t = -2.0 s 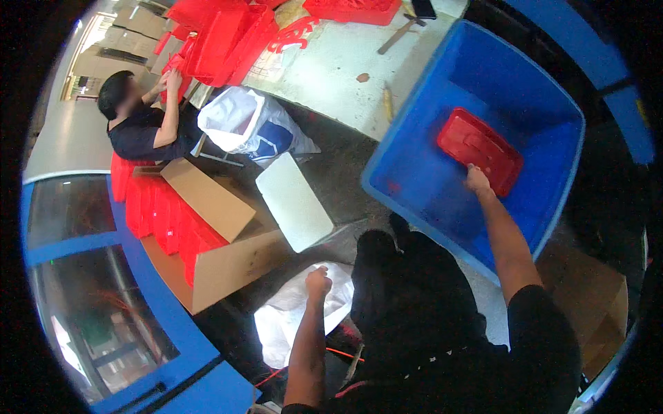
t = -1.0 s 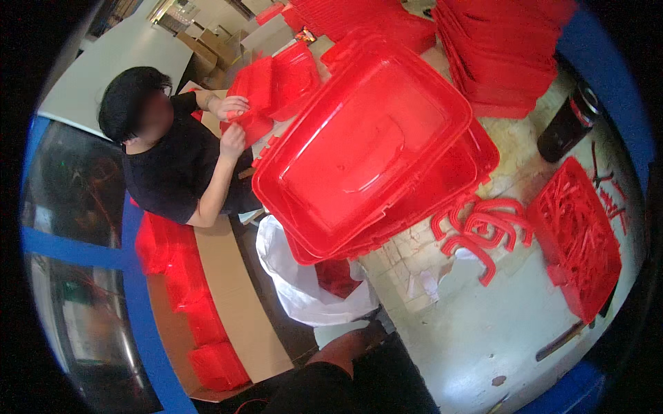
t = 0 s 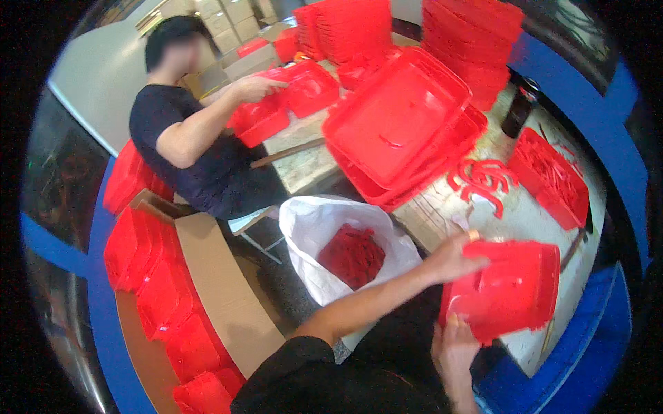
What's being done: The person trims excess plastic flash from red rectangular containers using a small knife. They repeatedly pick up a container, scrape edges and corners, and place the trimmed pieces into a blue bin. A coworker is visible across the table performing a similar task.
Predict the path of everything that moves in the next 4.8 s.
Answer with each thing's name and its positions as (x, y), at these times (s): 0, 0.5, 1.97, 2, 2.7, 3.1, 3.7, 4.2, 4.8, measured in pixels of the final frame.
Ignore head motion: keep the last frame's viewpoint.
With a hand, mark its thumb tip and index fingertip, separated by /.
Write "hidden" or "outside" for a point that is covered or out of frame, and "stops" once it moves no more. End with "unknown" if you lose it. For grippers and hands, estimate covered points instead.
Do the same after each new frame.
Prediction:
red plastic toolbox lid: (502, 288) (481, 293) (499, 286) (499, 286) (499, 286) (471, 294) (472, 314) (483, 317) (489, 313)
thin red plastic strip: hidden (572, 208) (535, 269) (534, 274) (538, 340) (535, 366) (528, 361) (529, 254) (525, 259)
left hand: (483, 261)/(484, 246) (461, 234)/(467, 233) (520, 265)/(525, 259) (518, 269)/(525, 264) (527, 330)/(538, 328) (538, 277)/(542, 270) (519, 247)/(518, 231) (515, 251)/(527, 254) (515, 259)/(515, 254)
right hand: (437, 325)/(452, 312) (573, 215)/(574, 207) (533, 267)/(535, 261) (530, 271)/(533, 264) (528, 338)/(525, 331) (537, 370)/(527, 371) (531, 362)/(521, 364) (529, 269)/(530, 268) (525, 264)/(527, 272)

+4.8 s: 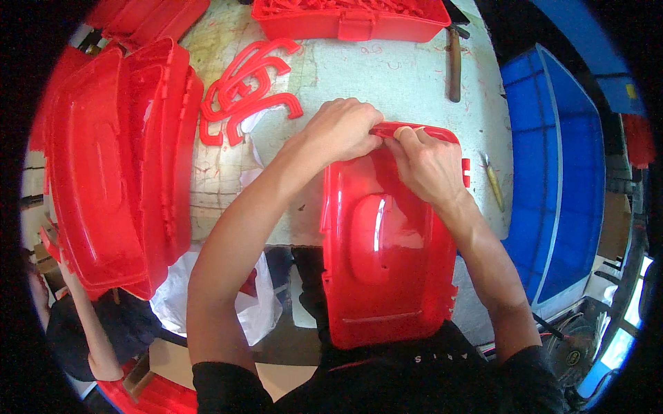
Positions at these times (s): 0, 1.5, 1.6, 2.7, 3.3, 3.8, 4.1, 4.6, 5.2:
red plastic toolbox lid: (391, 234) (392, 232) (393, 232) (388, 218) (386, 230) (386, 230) (386, 230) (363, 218) (357, 223)
thin red plastic strip: hidden hidden hidden outside outside (459, 175) (471, 202) (524, 249) (431, 152)
left hand: (373, 141)/(369, 130) (370, 131)/(364, 124) (369, 130)/(364, 121) (379, 130)/(356, 125) (334, 98)/(327, 83) (444, 207)/(443, 180) (451, 227)/(458, 197) (434, 210)/(430, 192) (350, 132)/(353, 87)
right hand: (391, 141)/(403, 146) (397, 138)/(402, 138) (399, 139)/(403, 139) outside/(385, 0) outside (451, 190)/(432, 180) (467, 216)/(469, 200) (529, 248)/(525, 235) (439, 160)/(447, 162)

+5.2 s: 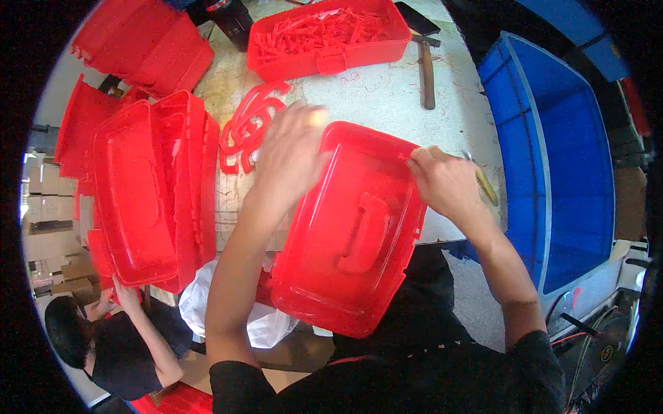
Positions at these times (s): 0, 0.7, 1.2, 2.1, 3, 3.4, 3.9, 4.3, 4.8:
red plastic toolbox lid: (350, 228) (371, 231) (372, 230) (371, 230) (372, 229) (371, 227) stops
thin red plastic strip: (406, 158) (388, 137) (384, 137) (384, 138) (375, 133) (378, 130) (380, 129) (373, 126) (372, 125)
left hand: (332, 151)/(326, 115) (379, 151)/(367, 141) (374, 147)/(363, 141) (374, 148)/(362, 139) (367, 141)/(358, 136) (367, 138)/(359, 133) (364, 137)/(359, 132) (360, 137)/(358, 132) (357, 133)/(351, 129)
right hand: (414, 164)/(423, 164) (394, 143)/(406, 146) (396, 141)/(406, 142) (395, 144)/(403, 146) (391, 139)/(397, 140) (393, 140)/(397, 140) (395, 137)/(398, 138) (386, 133)/(389, 138) (385, 134)/(386, 135)

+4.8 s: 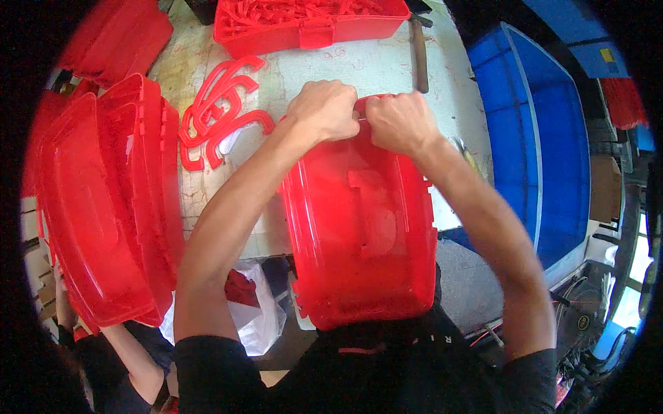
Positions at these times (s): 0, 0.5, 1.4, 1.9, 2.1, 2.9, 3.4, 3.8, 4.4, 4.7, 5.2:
red plastic toolbox lid: (360, 215) (359, 212) (347, 185) (380, 192) (383, 192) (375, 190) (378, 193) (377, 193) stops
small yellow-handled knife: (468, 157) (477, 167) (491, 184) (474, 203) (474, 194) (476, 182) (469, 186) (461, 234) (474, 169) (474, 176) (474, 230)
left hand: (345, 117)/(336, 112) (340, 110)/(334, 107) (264, 146)/(246, 117) (394, 147)/(395, 121) (393, 148)/(397, 123) (384, 132)/(368, 119) (385, 134)/(369, 119) (385, 132)/(369, 119) (397, 135)/(375, 126) stops
right hand: (376, 118)/(377, 119) (369, 112)/(373, 112) (475, 178)/(475, 172) (459, 198)/(448, 218) (461, 195)/(444, 205) (457, 178)/(450, 195) (453, 187)/(445, 205) (453, 244)/(452, 253) (474, 173)/(472, 177) (476, 181)/(478, 188) (475, 238)/(480, 243)

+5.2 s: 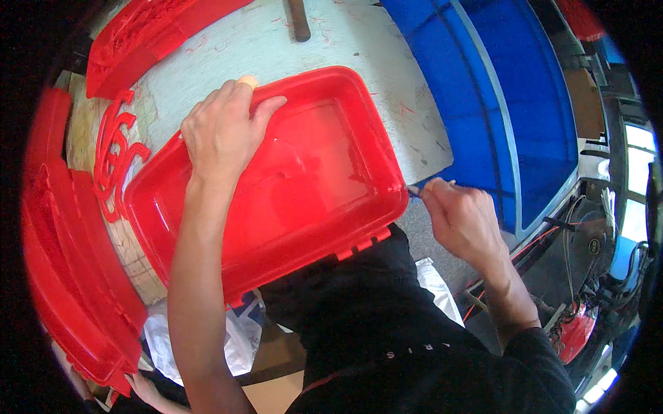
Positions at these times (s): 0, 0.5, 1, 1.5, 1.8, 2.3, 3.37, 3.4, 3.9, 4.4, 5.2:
red plastic toolbox lid: (273, 184) (260, 178) (238, 185) (260, 184) (259, 184) (261, 180) (245, 181) (245, 180) (232, 183) (261, 134) (205, 197)
small yellow-handled knife: (417, 190) (405, 195) (413, 190) (362, 168) (361, 172) (359, 208) (384, 214) (383, 222) (384, 210) hidden hidden
left hand: (276, 100)/(245, 99) (255, 100)/(224, 100) (204, 273)/(211, 269) (297, 113)/(289, 81) (298, 110)/(280, 81) (300, 106)/(281, 80) (307, 98)/(280, 84) (307, 98)/(279, 84) (257, 109)/(242, 91) (339, 200)/(336, 140) (77, 253)/(64, 250)
right hand: (427, 199)/(437, 202) (407, 193)/(416, 202) (421, 184)/(409, 193) (369, 166)/(360, 185) (365, 171)/(355, 186) (365, 207)/(359, 220) (394, 215)/(400, 215) (394, 224)/(400, 224) (378, 217)/(385, 207) (450, 118)/(431, 99) (281, 145)/(230, 55)

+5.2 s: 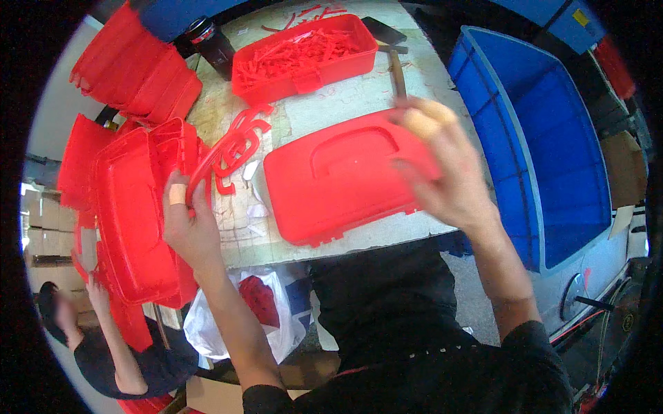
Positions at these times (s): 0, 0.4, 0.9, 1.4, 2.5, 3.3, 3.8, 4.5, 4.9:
red plastic toolbox lid: (350, 176) (350, 176) (346, 229) (355, 232) (357, 240) (346, 236) (344, 254) (382, 241) (362, 282)
small yellow-handled knife: hidden (460, 173) (460, 173) (460, 173) (460, 173) (460, 173) (441, 174) (413, 176) (383, 208)
red U-shaped plastic handle: (205, 169) (462, 78) (457, 166) (360, 227) (386, 218) (371, 236) (353, 231) (323, 152) (371, 253)
left hand: (203, 187)/(193, 178) (267, 151)/(254, 142) (316, 159)/(311, 137) (335, 145)/(330, 153) (338, 153)/(331, 152) (334, 160)/(330, 150) (308, 153)/(305, 165) (311, 356)/(341, 287) (291, 273)/(288, 235)
right hand: (398, 163)/(394, 117) (460, 92)/(456, 87) (458, 163)/(446, 168) (365, 240)/(365, 226) (372, 201)/(367, 190) (345, 205)/(346, 197) (442, 170)/(444, 151) (406, 185)/(397, 174) (383, 221)/(376, 217)

